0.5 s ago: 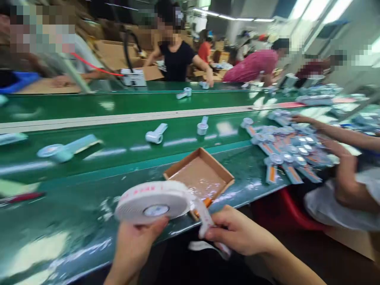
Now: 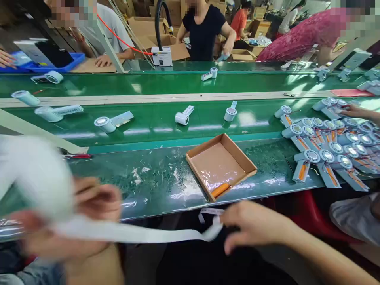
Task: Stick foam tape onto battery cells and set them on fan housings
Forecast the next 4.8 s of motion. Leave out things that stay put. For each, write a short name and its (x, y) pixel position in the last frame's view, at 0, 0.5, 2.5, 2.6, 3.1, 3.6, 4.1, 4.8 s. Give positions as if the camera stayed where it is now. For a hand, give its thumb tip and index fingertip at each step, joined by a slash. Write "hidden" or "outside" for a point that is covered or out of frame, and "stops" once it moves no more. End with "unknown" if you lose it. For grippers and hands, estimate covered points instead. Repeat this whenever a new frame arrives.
white foam tape roll: (37, 180) hidden (160, 161) stops
orange battery cell: (220, 190) (222, 176) (312, 176) (298, 175) (274, 173) (267, 122) hidden hidden
light blue fan housing: (230, 112) (230, 112) (230, 112) (230, 112) (263, 101) (248, 129) stops
right hand: (225, 241)/(227, 233) (217, 179)/(217, 177) (298, 179)/(313, 170) (290, 177)/(300, 170) (273, 173)/(276, 170) (262, 128)/(262, 122) (245, 131)/(247, 128) (246, 130)/(249, 127)

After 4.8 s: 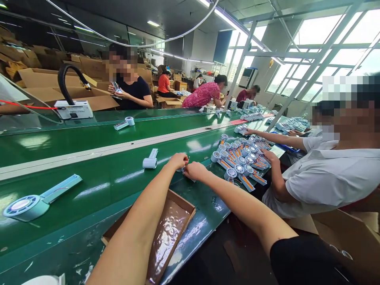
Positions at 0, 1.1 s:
light blue fan housing: (186, 172) (195, 154)
light blue fan housing: (37, 202) (66, 199)
left hand: (190, 163)/(187, 161) (81, 201)/(76, 192)
right hand: (185, 175)/(188, 170) (163, 167)/(163, 159)

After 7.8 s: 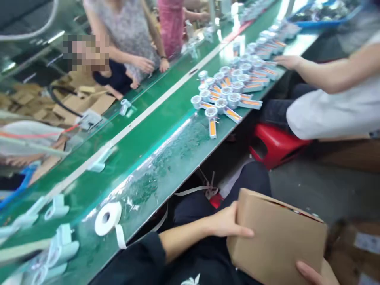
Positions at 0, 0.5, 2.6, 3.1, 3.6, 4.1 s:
white foam tape roll: (108, 219) (108, 219) (108, 219) (108, 235) (106, 224) (105, 214)
cardboard box of battery cells: (278, 237) (158, 195) (153, 175) (157, 183) stops
left hand: (258, 240)/(254, 209) (159, 222)/(155, 210) (140, 187)/(140, 185) (119, 234)/(119, 222) unknown

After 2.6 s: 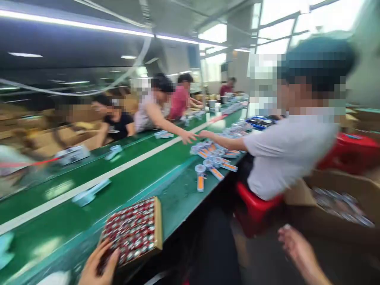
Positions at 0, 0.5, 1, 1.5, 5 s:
white foam tape roll: (53, 279) outside outside outside (82, 247)
cardboard box of battery cells: (132, 232) (134, 245) stops
left hand: (115, 249)/(112, 246) outside unknown
right hand: (286, 220)/(283, 225) (173, 259)/(178, 256) unknown

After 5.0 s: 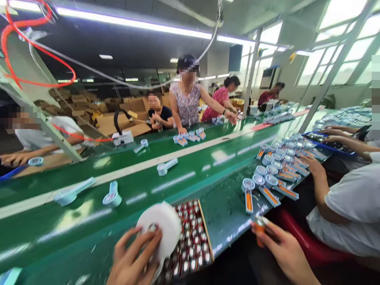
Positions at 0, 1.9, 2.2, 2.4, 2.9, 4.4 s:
white foam tape roll: (159, 230) hidden (164, 207) (164, 207) (164, 207) hidden
orange battery cell: (259, 232) hidden hidden hidden (212, 166) hidden
light blue fan housing: (166, 167) (174, 159) (183, 161) (190, 161) (200, 174) (196, 161)
left hand: (151, 248)/(161, 229) (173, 158)/(170, 157) (184, 163)/(182, 162) (191, 168)/(190, 163) (202, 178)/(199, 176) unknown
right hand: (259, 230)/(257, 221) (282, 169)/(280, 161) (266, 180)/(271, 166) unknown

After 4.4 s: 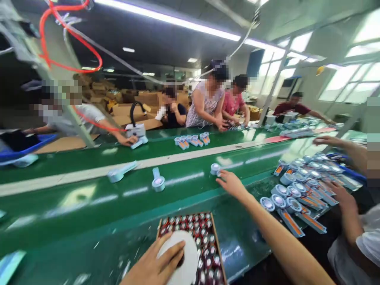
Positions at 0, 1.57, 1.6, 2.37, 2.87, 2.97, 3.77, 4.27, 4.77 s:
white foam tape roll: hidden (155, 283) (156, 282) outside (172, 267) (172, 267) (172, 267) (172, 267) (159, 263)
light blue fan housing: (217, 170) (239, 173) stops
orange battery cell: hidden (227, 220) (225, 226) (233, 250) (278, 223) (265, 224) (205, 181) (210, 182) (217, 183)
light blue fan housing: (158, 181) (158, 181) (158, 181) (158, 181) (158, 181) (180, 176) (199, 184) (199, 178) (210, 180)
right hand: (220, 181)/(219, 180) (230, 220)/(231, 205) (227, 225)/(228, 207) (228, 256)/(229, 237) (274, 219)/(278, 205) (265, 224)/(266, 210) (206, 184)/(203, 179) (200, 188)/(202, 184) (204, 230)/(200, 215)

